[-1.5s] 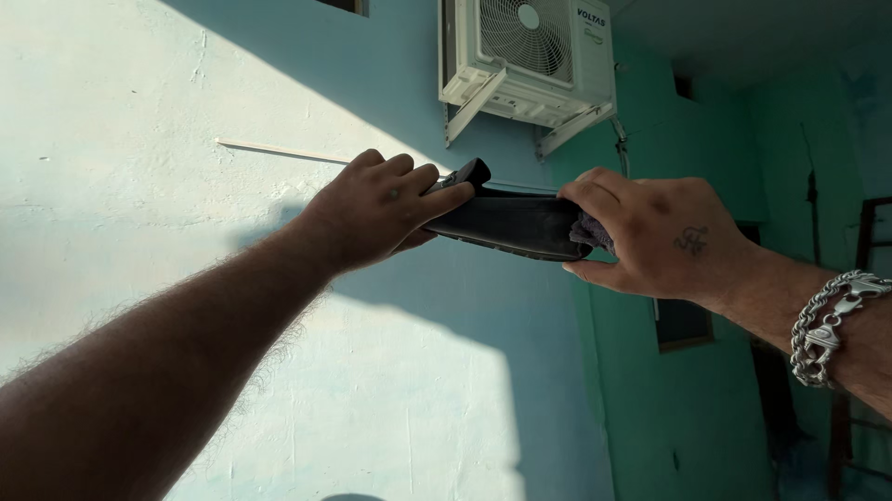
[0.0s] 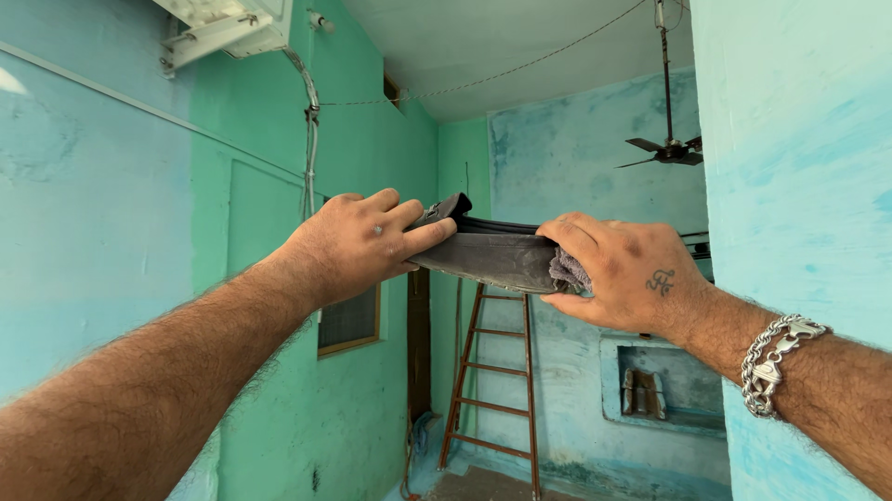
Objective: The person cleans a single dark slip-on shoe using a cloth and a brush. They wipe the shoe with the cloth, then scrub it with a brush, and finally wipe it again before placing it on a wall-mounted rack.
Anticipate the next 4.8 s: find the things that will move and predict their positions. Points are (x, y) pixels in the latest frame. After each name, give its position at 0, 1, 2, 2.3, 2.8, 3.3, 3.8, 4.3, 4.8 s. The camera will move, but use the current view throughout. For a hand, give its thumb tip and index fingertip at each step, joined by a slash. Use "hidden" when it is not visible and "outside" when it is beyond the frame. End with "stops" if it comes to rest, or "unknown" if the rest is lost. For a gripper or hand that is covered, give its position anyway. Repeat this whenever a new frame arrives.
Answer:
dark grey slip-on shoe: (474, 253) (461, 279) (515, 383) (522, 389) (530, 378) (531, 376) (535, 378) (557, 369) (581, 369)
crumpled purple-grey cloth: (569, 270) (536, 299) (568, 425) (574, 431) (573, 413) (568, 408) (567, 407) (591, 397) (616, 396)
left hand: (412, 267)/(448, 222) (426, 288)/(394, 269) (479, 377)/(481, 375) (489, 383)/(481, 380) (497, 370)/(495, 370) (502, 370)/(502, 371) (506, 373)/(506, 374) (535, 365)/(527, 364) (557, 362)/(554, 363)
right hand: (551, 304)/(544, 233) (513, 318)/(522, 270) (574, 392)/(572, 400) (577, 400)/(577, 404) (576, 387)/(576, 390) (570, 384)/(577, 381) (569, 385)/(577, 381) (590, 376)/(599, 371) (613, 377)/(624, 375)

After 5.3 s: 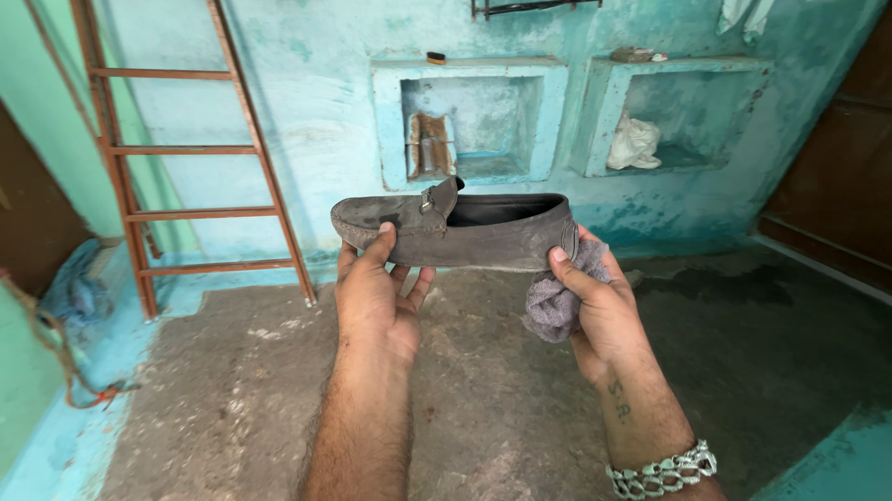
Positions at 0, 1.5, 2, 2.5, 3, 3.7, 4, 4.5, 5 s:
dark grey slip-on shoe: (454, 232) (425, 210) (470, 183) (507, 169) (505, 149) (464, 137) (463, 131) (461, 84) (492, 10)
crumpled purple-grey cloth: (557, 299) (483, 214) (504, 180) (537, 165) (522, 152) (497, 112) (493, 108) (511, 65) outside
left hand: (388, 228)/(364, 222) (410, 186)/(375, 173) (456, 164)/(442, 151) (489, 147)/(486, 168) (489, 131)/(499, 140) (458, 127)/(461, 134) (454, 122)/(460, 128) (452, 68)/(461, 73) outside
right hand: (556, 252)/(563, 224) (467, 200)/(479, 195) (484, 172)/(506, 165) (528, 157)/(540, 159) (513, 147)/(525, 144) (499, 119)/(513, 95) (492, 117)/(504, 96) (514, 73)/(524, 53) outside

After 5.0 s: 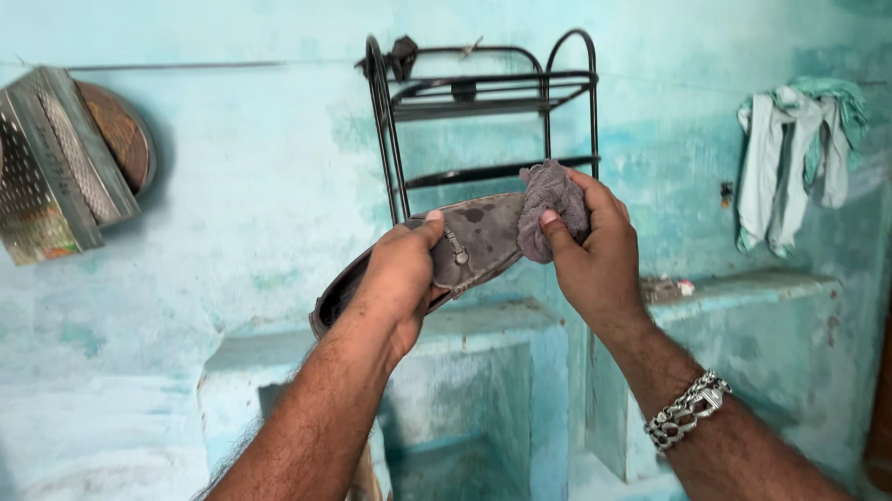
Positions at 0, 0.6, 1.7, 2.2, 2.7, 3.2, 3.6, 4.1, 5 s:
dark grey slip-on shoe: (446, 257) (439, 221) (286, 311) (275, 348) (257, 375) (224, 381) (200, 371) (43, 305) hidden
crumpled purple-grey cloth: (552, 212) (523, 192) (373, 305) (396, 313) (396, 313) (396, 313) (396, 313) (396, 313) hidden
wooden shoe brush with black bristles: (343, 322) (343, 322) (343, 322) (343, 322) (340, 297) (337, 286) (242, 295) (135, 237) hidden
left hand: (435, 215)/(453, 228) (442, 178)/(461, 193) (268, 274)/(299, 287) (241, 313)/(281, 322) (222, 344)/(253, 352) (191, 349)/(219, 359) (180, 335)/(214, 330) outside/(125, 243) unknown
right hand: (547, 213)/(564, 172) (522, 197)/(527, 163) (378, 310)/(382, 291) (337, 339)/(356, 321) (330, 316)/(355, 309) (362, 289)/(366, 293) (251, 314)/(274, 275) (134, 239)/(143, 193) unknown

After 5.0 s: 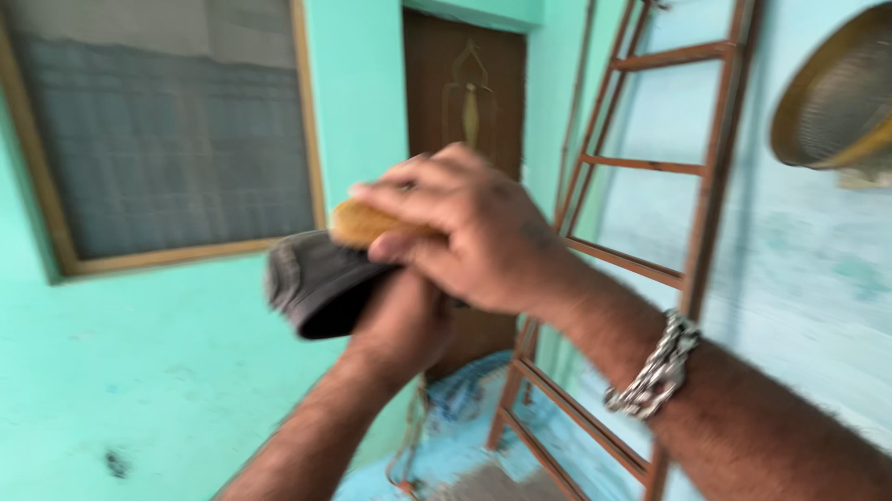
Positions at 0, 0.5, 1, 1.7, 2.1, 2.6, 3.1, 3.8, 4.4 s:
dark grey slip-on shoe: (348, 278) (79, 195) (43, 116) outside outside outside outside outside outside
wooden shoe brush with black bristles: (379, 225) (199, 102) (163, 67) outside outside outside outside outside outside
left hand: (449, 293)/(464, 262) (126, 198)/(144, 163) outside/(136, 73) outside outside outside outside outside outside
right hand: (378, 258)/(360, 201) (193, 113)/(219, 63) (129, 63)/(154, 26) outside outside outside outside outside outside

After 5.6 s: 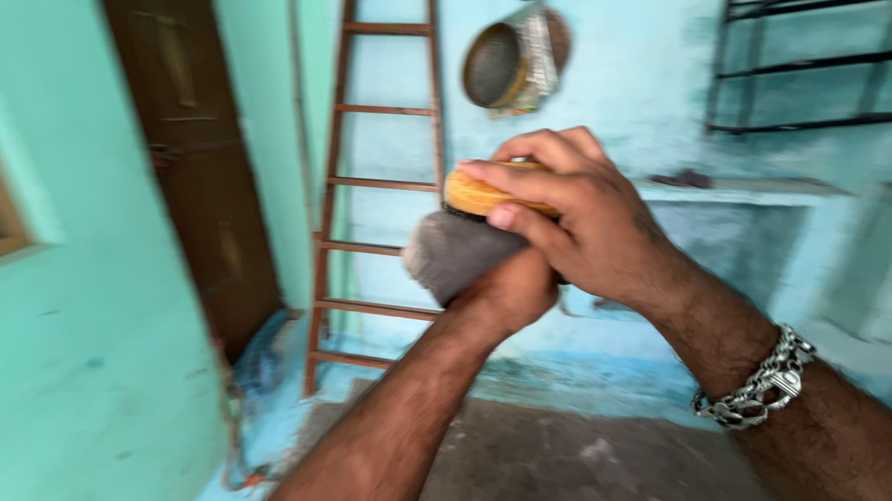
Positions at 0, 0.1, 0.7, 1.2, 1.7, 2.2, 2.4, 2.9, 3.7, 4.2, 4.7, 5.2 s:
dark grey slip-on shoe: (481, 253) (541, 258) (597, 292) (581, 272) (631, 273) (716, 252) (730, 257) (740, 232) (757, 118) (798, 143) (800, 182) (747, 196)
wooden shoe brush with black bristles: (495, 192) (624, 188) (680, 237) (636, 233) (642, 263) (709, 267) (840, 208) (832, 191) (824, 81) (886, 107) (860, 122) (765, 177)
left hand: (548, 269)/(568, 250) (595, 259)/(595, 237) (535, 260)/(630, 261) (535, 244)/(624, 250) (584, 242)/(669, 267) (643, 225)/(743, 247) (669, 226)/(759, 233) (681, 207)/(774, 207) (736, 84)/(817, 85) (732, 129)/(821, 116) (754, 168)/(816, 159) (710, 185)/(772, 185)
right hand: (505, 225)/(481, 180) (609, 207)/(614, 160) (657, 245)/(685, 210) (621, 244)/(645, 221) (635, 268)/(652, 246) (706, 278)/(725, 245) (818, 217)/(851, 185) (803, 195)/(839, 170) (823, 97)/(834, 63) (873, 108)/outside (841, 126)/(861, 112) (755, 188)/(770, 166)

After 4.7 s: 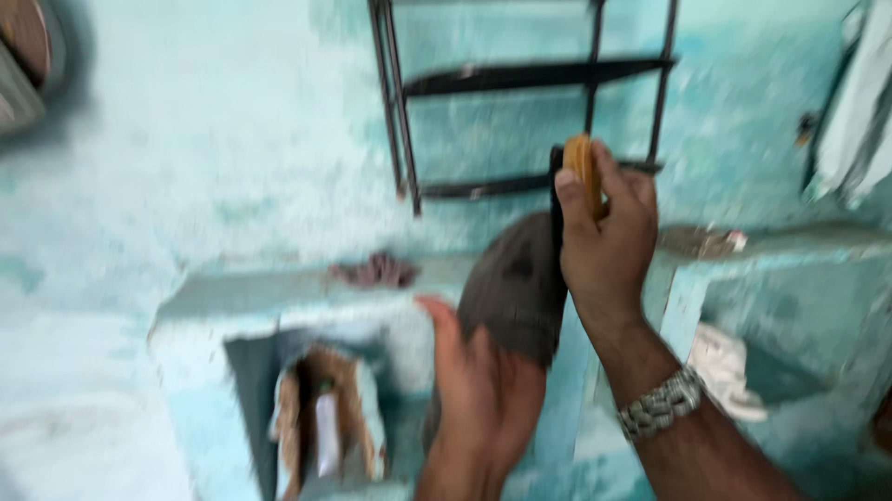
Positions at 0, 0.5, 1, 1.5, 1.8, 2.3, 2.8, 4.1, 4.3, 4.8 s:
dark grey slip-on shoe: (505, 313) (434, 331) (418, 327) (426, 341) (437, 389) (414, 399) (414, 425) (438, 365) (416, 369) (438, 371)
wooden shoe brush with black bristles: (578, 181) (454, 292) (430, 346) (484, 292) (425, 323) (480, 348) (446, 372) (537, 316) (455, 383) (495, 312)
left hand: (419, 292)/(526, 255) (360, 318)/(476, 297) (329, 320)/(441, 303) (355, 325)/(477, 313) (513, 388)/(517, 374) (475, 397)/(475, 386) (462, 440)/(463, 423) (418, 339)/(467, 327) (360, 338)/(459, 333) (367, 351)/(479, 326)
right hand: (551, 190)/(576, 160) (441, 316)/(459, 267) (423, 373)/(435, 315) (465, 304)/(489, 263) (436, 336)/(419, 321) (492, 363)/(459, 337) (454, 395)/(430, 361) (525, 313)/(543, 288) (442, 409)/(462, 359) (476, 317)/(483, 294)

